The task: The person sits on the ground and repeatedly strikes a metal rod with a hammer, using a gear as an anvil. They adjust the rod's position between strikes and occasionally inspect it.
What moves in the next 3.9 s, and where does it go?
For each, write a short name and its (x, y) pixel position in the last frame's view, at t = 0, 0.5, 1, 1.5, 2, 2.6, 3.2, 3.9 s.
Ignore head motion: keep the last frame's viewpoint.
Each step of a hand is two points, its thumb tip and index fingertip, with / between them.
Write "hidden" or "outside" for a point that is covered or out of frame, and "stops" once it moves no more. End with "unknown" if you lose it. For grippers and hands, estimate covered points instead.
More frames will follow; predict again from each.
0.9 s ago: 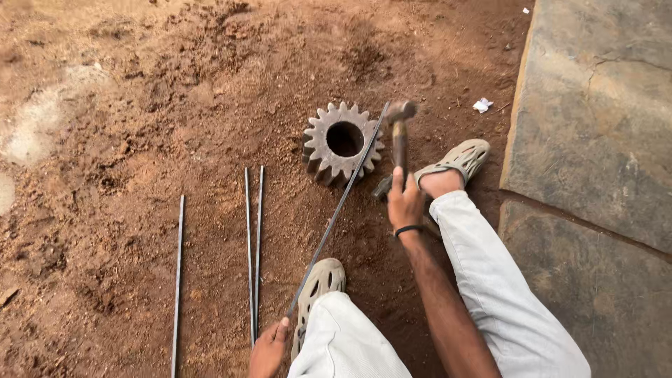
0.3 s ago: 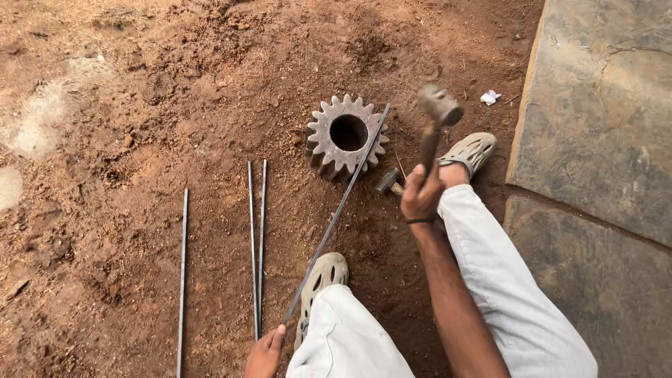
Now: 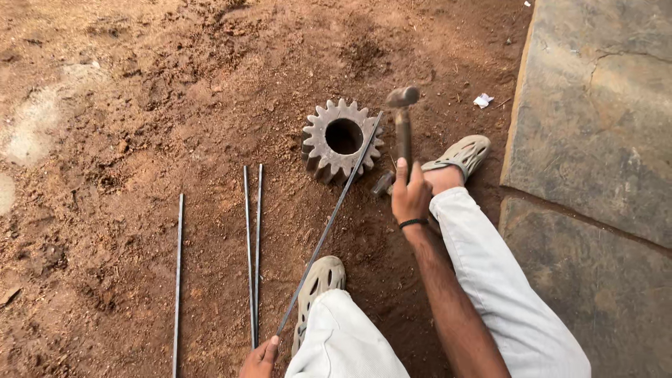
thin metal rod: (330, 224) (329, 231) (324, 236) (350, 177) (409, 141) (426, 140) (422, 138) (395, 156)
wooden-handled hammer: (403, 140) (432, 137) (430, 136) (396, 257) (392, 263) stops
left hand: (279, 332)/(281, 344) (277, 342)/(280, 359) (274, 343)/(275, 363) (301, 278)/(303, 282) (409, 188)/(430, 190) (432, 170)/(457, 174) (430, 173)/(450, 175) (393, 202)/(405, 206)
right hand: (403, 167)/(404, 176) (418, 168)/(415, 174) (413, 166)/(412, 168) (425, 156)/(427, 168) (411, 209)/(408, 222) (389, 268)/(388, 285) stops

